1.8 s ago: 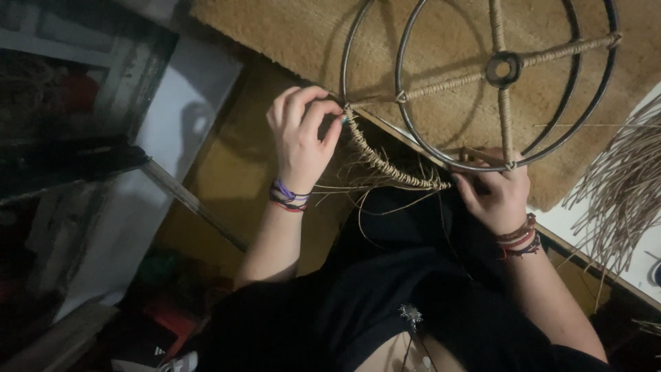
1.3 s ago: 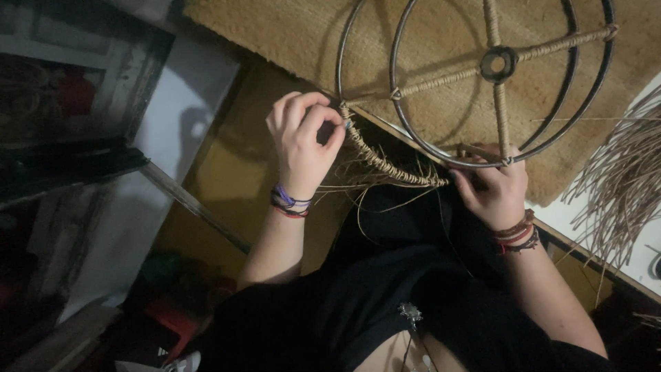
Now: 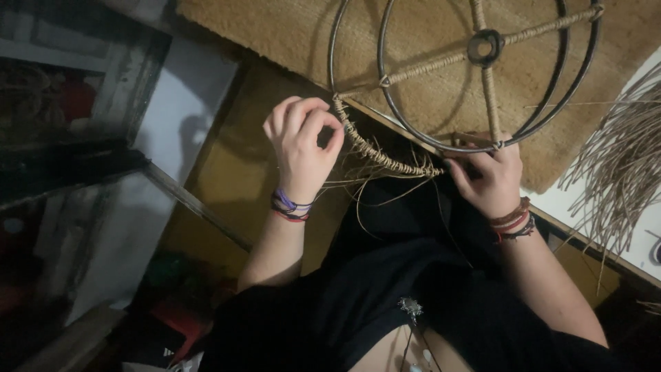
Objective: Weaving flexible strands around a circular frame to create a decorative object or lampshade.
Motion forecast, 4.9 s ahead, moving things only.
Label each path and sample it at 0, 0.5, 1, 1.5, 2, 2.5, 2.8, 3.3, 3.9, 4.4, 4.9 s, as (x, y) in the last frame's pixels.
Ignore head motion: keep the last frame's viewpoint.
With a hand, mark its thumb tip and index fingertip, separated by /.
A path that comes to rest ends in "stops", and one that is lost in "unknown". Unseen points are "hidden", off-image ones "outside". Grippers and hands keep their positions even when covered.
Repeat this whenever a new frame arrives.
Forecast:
left hand: (337, 122)/(333, 132) (345, 131)/(340, 139) (352, 139)/(348, 146) (358, 147)/(354, 152) (361, 149)/(357, 157) (363, 153)/(359, 160) (366, 157)/(363, 163) (369, 159)/(364, 165) (377, 163)/(371, 161) (375, 164)/(365, 154) (376, 165)/(366, 157)
right hand: (446, 156)/(448, 152) (447, 158)/(448, 152) (447, 157)/(446, 152) (448, 158)/(445, 151) (449, 158)/(449, 153) (448, 159)/(449, 154) (448, 159)/(449, 154) (448, 159)/(449, 154) (450, 160)/(448, 155) (383, 228)/(389, 176) (388, 230)/(396, 176)

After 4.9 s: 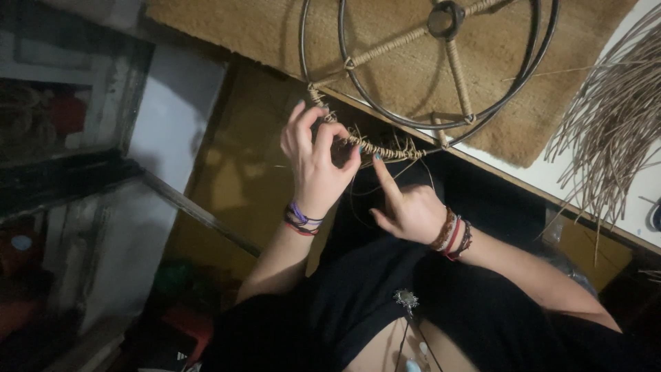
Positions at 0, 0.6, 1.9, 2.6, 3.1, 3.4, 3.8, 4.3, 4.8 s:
left hand: (356, 148)/(343, 140) (357, 149)/(344, 143) (355, 149)/(344, 144) (355, 148)/(343, 144) (386, 154)/(396, 145) (438, 164)/(431, 149) (430, 160)/(427, 150) (406, 154)/(401, 141) (381, 148)/(374, 141)
right hand: (375, 213)/(378, 158) (379, 220)/(385, 161) (389, 219)/(405, 160) (394, 217)/(414, 159) (437, 185)/(442, 154) (508, 125)/(514, 104) (447, 136)/(451, 106) (450, 131)/(446, 107) (432, 149)/(434, 145)

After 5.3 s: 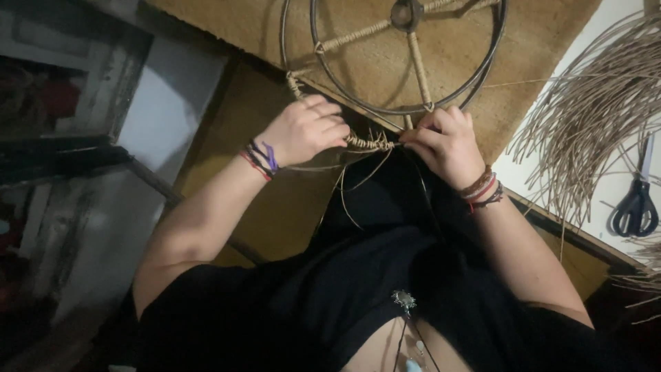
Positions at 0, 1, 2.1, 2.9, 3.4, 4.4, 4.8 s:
left hand: (352, 144)/(350, 130) (382, 152)/(384, 138) (361, 125)/(367, 118) (327, 162)/(317, 136) (378, 200)/(389, 185) outside (654, 196)/outside
right hand: (404, 142)/(407, 140) (401, 144)/(405, 140) (403, 144)/(421, 135) (362, 152)/(373, 143) (394, 178)/(385, 149) outside outside

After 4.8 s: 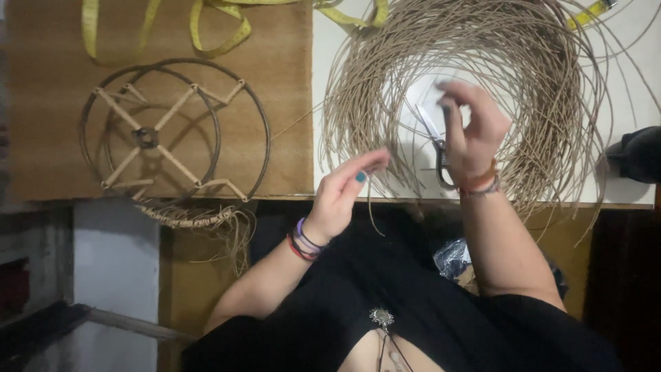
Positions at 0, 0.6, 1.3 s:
single tan weaving strand: hidden (335, 238) (318, 237)
left hand: (365, 172)/(386, 153) (215, 197)/(223, 170) (288, 222)/(306, 193)
right hand: (437, 96)/(436, 87) (441, 190)/(420, 184) (342, 253)/(340, 248)

